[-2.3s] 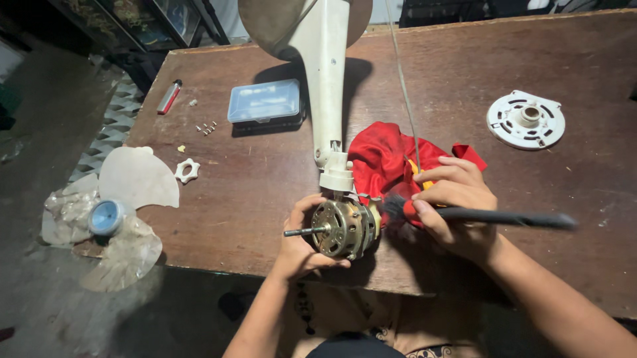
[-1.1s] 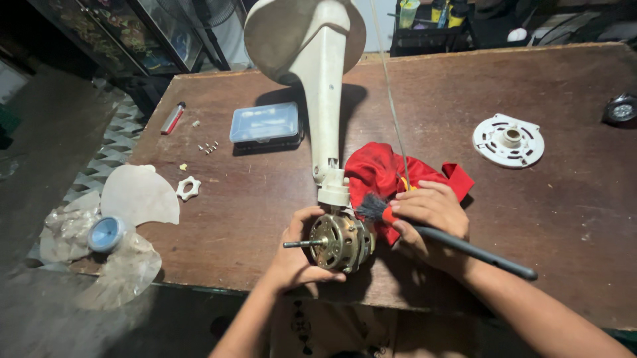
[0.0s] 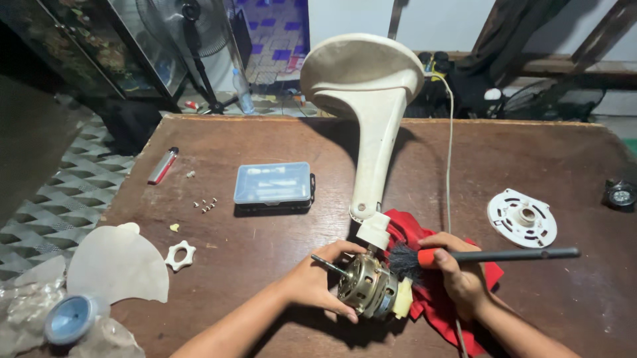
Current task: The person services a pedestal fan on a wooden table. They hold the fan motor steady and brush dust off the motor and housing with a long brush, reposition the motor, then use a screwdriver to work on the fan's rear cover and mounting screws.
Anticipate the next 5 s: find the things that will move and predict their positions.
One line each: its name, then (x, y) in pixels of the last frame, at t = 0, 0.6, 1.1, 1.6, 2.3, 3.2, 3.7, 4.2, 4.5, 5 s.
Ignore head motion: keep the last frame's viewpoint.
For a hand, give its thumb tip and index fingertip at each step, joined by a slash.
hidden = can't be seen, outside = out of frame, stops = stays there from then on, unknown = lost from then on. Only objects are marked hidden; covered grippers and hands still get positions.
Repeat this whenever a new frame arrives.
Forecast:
long black brush with red collar: (478, 257) (466, 251) (453, 291) (467, 293) (460, 298) (485, 291) (464, 296) (469, 302) (455, 300) (479, 309)
cream fan body with exposed metal motor: (370, 285) (367, 274) (365, 271) (366, 272) (366, 279) stops
left hand: (351, 320)/(360, 252) (341, 297)/(361, 239) (342, 294)/(364, 239) (340, 295)/(362, 239) (342, 303)/(364, 244) stops
right hand: (437, 251)/(423, 247) (414, 256)/(412, 237) (404, 273)/(411, 253) (408, 270)/(417, 250) (407, 277)/(414, 253) (419, 275)/(418, 254) (414, 274)/(418, 250) (408, 279)/(411, 259) (405, 280)/(410, 253) (412, 282)/(414, 258)

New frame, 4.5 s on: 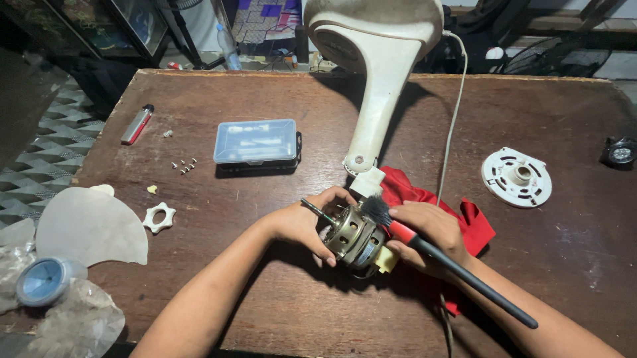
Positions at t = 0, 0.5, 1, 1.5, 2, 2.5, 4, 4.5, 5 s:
long black brush with red collar: (444, 260) (467, 267) (445, 262) (465, 265) (441, 259) (457, 270) (450, 269) (453, 268) (469, 265)

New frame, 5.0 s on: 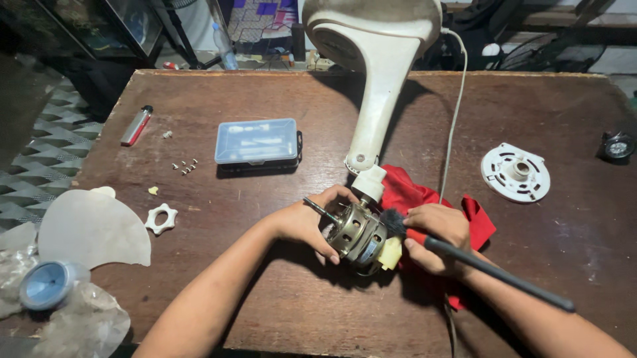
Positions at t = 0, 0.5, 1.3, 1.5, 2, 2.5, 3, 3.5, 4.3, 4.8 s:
long black brush with red collar: (470, 261) (457, 236) (587, 177) (518, 190) (457, 217) (449, 269) (486, 301) (441, 233) (442, 229) (436, 231)
cream fan body with exposed metal motor: (359, 237) (370, 233) (364, 221) (356, 227) (353, 241) (358, 238) (359, 234) stops
left hand: (335, 261)/(357, 203) (346, 255)/(367, 198) (340, 245)/(361, 189) (333, 251)/(355, 194) (328, 268)/(350, 207) (334, 266)/(357, 205) (338, 262)/(360, 202) (337, 261)/(359, 201) stops
right hand: (406, 240)/(407, 220) (411, 223)/(408, 201) (528, 148)/(518, 140) (480, 157)/(484, 139) (423, 194)/(429, 171) (404, 236)/(409, 214) (417, 257)/(414, 235) (416, 211)/(417, 194) (432, 206)/(425, 183) (428, 209)/(419, 186)

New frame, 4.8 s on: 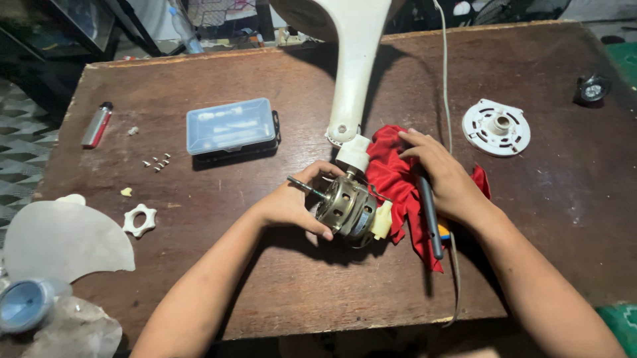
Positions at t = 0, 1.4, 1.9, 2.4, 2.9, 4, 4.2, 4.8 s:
long black brush with red collar: (425, 196) (397, 205) stops
red cloth: (410, 189) (434, 200) stops
left hand: (328, 237)/(342, 176) (359, 229)/(362, 168) (357, 233)/(358, 170) (352, 221)/(348, 165) (346, 216)/(344, 164) (347, 215)/(347, 164) (350, 216)/(349, 164) (277, 163)/(300, 135)
right hand: (415, 176)/(404, 154) (393, 194)/(385, 174) (395, 187)/(386, 177) (394, 186)/(386, 178) (393, 186)/(386, 178) (395, 193)/(392, 178) (381, 224)/(382, 170) (372, 235)/(369, 165)

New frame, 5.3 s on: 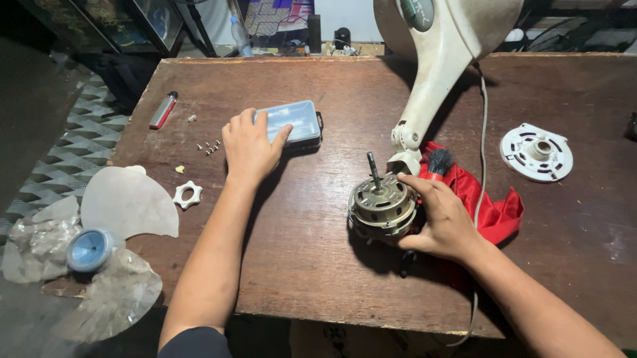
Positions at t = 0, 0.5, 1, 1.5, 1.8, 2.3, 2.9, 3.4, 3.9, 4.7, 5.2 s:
plastic case with translucent blue lid: (284, 126) (294, 149) (335, 185) (332, 185) (331, 184) (330, 183) (335, 189) (335, 189) (339, 191) (335, 196) (335, 196)
round white slotted motor cover: (536, 152) (536, 152) (536, 152) (536, 152) (536, 152) (536, 152) (536, 152) (536, 152) (536, 152) (536, 152) (524, 150)
left hand: (288, 129)/(265, 115) (302, 148)/(272, 124) (334, 179)/(316, 157) (326, 152)/(314, 160) (328, 156)/(314, 158) (330, 161)/(317, 160) (332, 166)/(319, 167) (334, 160)/(322, 166) (332, 152)/(318, 160) (250, 127)/(240, 121) (329, 145)/(333, 131)
right hand: (398, 243)/(404, 176) (400, 242)/(404, 176) (403, 242)/(407, 179) (400, 244)/(409, 173) (394, 247)/(405, 174) (372, 242)/(396, 177) (381, 228)/(412, 180) (385, 230)/(418, 171) (414, 224)/(444, 178) (438, 185)/(449, 169) (527, 142)/(546, 121)

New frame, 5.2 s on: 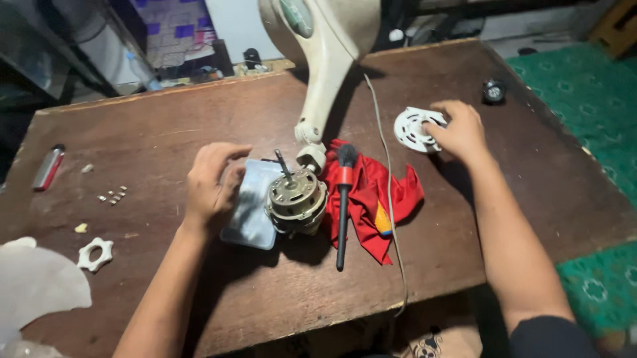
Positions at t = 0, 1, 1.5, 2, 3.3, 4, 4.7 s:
round white slotted motor cover: (421, 130) (337, 131) (301, 175) (302, 186) stops
left hand: (242, 165)/(245, 150) (275, 184)/(248, 137) (297, 200)/(276, 151) (303, 204)/(286, 163) (291, 209)/(274, 166) (293, 215)/(284, 163) (252, 175)/(255, 151)
right hand: (420, 123)/(430, 103) (346, 130)/(350, 110) (302, 168)/(300, 141) (300, 162)/(306, 142) (339, 191)/(324, 165) (342, 175)/(333, 157) (347, 173)/(338, 154)

